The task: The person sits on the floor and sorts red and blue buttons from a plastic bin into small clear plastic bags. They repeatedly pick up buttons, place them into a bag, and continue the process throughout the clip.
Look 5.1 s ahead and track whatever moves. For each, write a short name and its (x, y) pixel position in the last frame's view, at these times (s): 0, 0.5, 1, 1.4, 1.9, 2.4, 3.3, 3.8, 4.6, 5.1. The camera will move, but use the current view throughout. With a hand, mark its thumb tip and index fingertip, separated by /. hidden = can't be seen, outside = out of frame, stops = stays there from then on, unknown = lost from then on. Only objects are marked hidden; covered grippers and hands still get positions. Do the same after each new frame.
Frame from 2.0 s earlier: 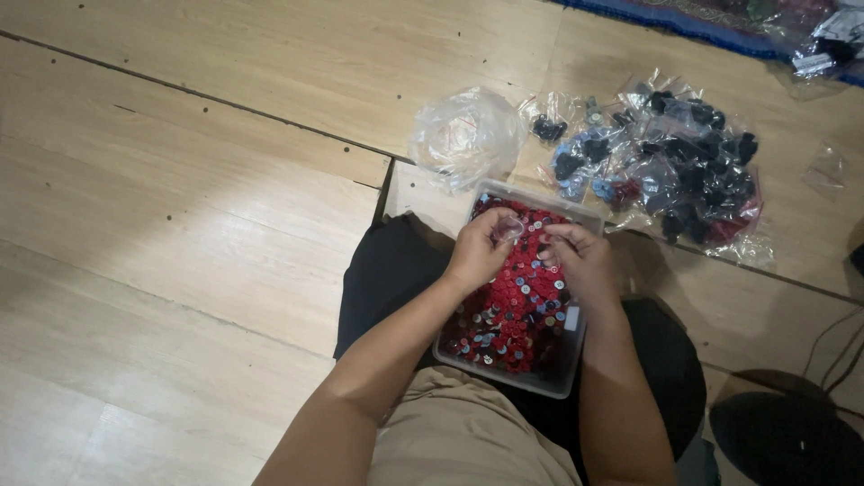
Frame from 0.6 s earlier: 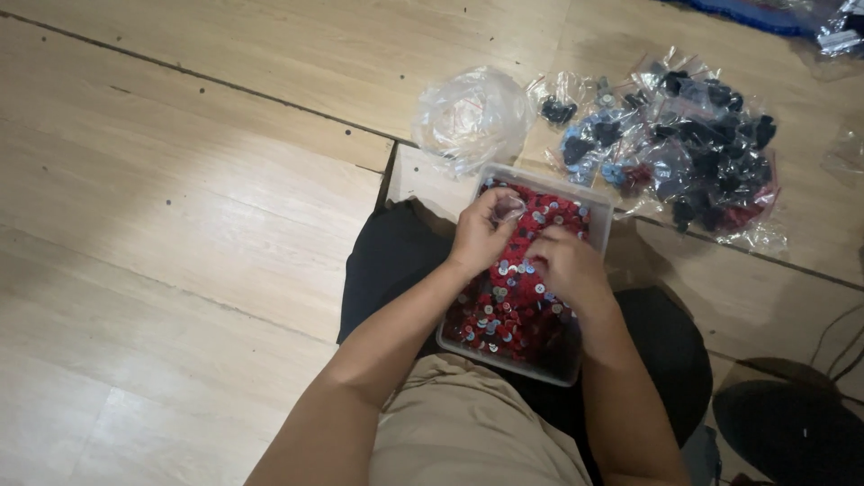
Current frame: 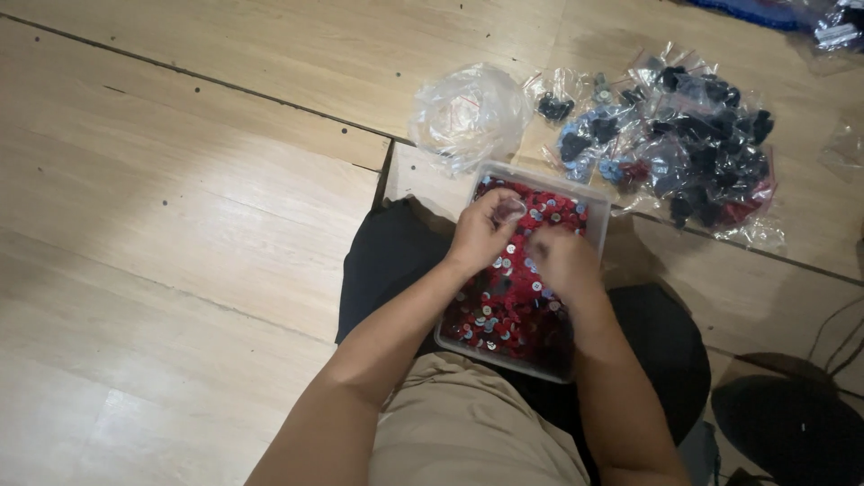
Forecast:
small clear bag of dark buttons: (509, 211) (517, 227) (541, 228) (537, 240) (534, 249) (532, 265) (626, 78) stops
large translucent plastic bag: (468, 115) (468, 115) (468, 115) (468, 115) (468, 115) (468, 115) (449, 95) (434, 113) (440, 131) (440, 131)
left hand: (518, 220)/(521, 200) (521, 245)/(524, 216) (535, 243)/(538, 227) (532, 228)/(535, 220) (537, 237)/(541, 237) (541, 237)/(534, 245) (450, 137)/(448, 118) (475, 140)/(465, 119) (536, 223)/(542, 203) (530, 229)/(530, 225)
right hand: (531, 253)/(532, 249) (516, 244)/(524, 228) (564, 224)/(571, 208) (554, 232)/(559, 211) (544, 238)/(545, 223) (543, 253)/(540, 250) (549, 220)/(548, 207) (531, 233)/(526, 221) (551, 220)/(550, 209) (532, 234)/(532, 227)

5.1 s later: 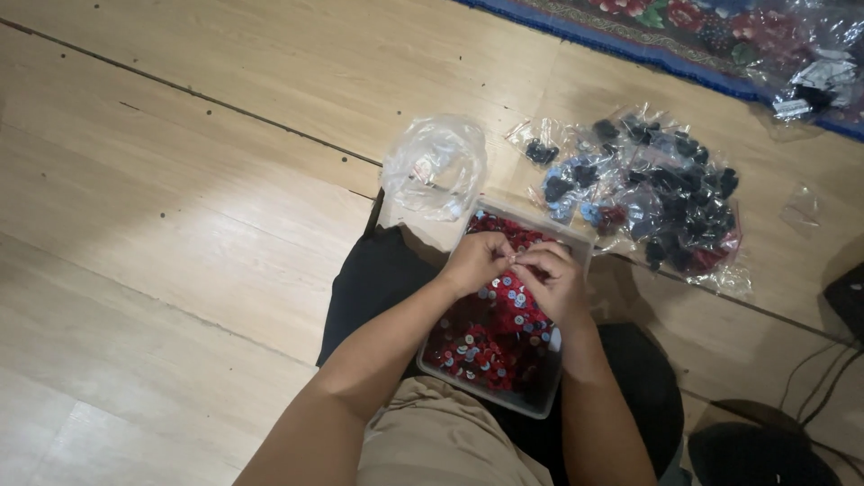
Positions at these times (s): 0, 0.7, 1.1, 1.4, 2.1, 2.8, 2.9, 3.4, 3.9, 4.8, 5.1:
small clear zip bag: (517, 265) (511, 257) (496, 230) (498, 230) (496, 240) (495, 238) (497, 235) (493, 237) (494, 239) (494, 241) (497, 248)
left hand: (512, 262)/(512, 258) (519, 275)/(528, 236) (511, 242)/(502, 210) (514, 243)/(504, 213) (502, 253)/(504, 228) (500, 252)/(500, 229) (499, 249)/(497, 228) (497, 250)/(493, 234) (497, 251)/(497, 231) (496, 251)/(499, 232) (496, 260)/(502, 241)
right hand: (513, 266)/(514, 260) (515, 266)/(519, 268) (539, 265)/(531, 252) (515, 305)/(507, 307) (499, 290)/(496, 287) (528, 254)/(519, 241) (518, 262)/(508, 240) (532, 278)/(531, 288) (510, 268)/(513, 265) (502, 283)/(501, 276) (512, 254)/(513, 253)

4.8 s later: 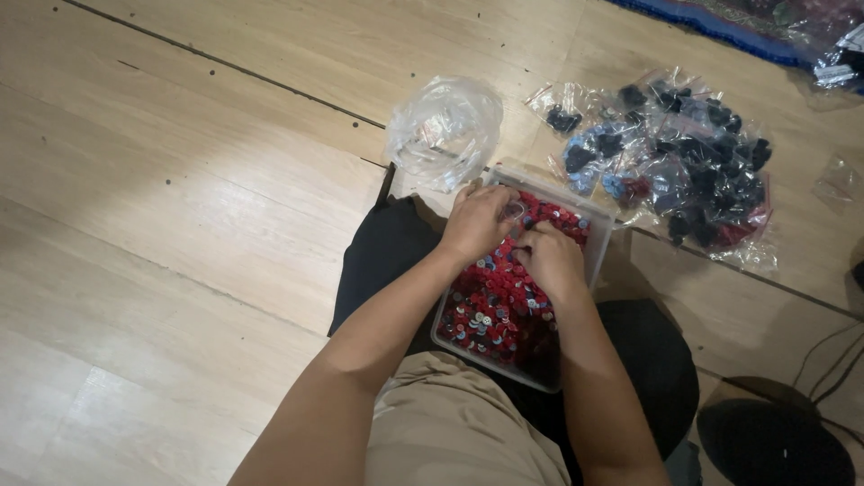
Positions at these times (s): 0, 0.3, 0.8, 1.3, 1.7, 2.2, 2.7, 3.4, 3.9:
right hand: (518, 256)/(517, 249) (531, 225)/(532, 224) (523, 234)/(524, 233) (497, 271)/(495, 267) (530, 238)/(530, 238) (527, 228)/(525, 225) (509, 273)/(503, 268) (526, 266)/(521, 262) (512, 280)/(513, 282)

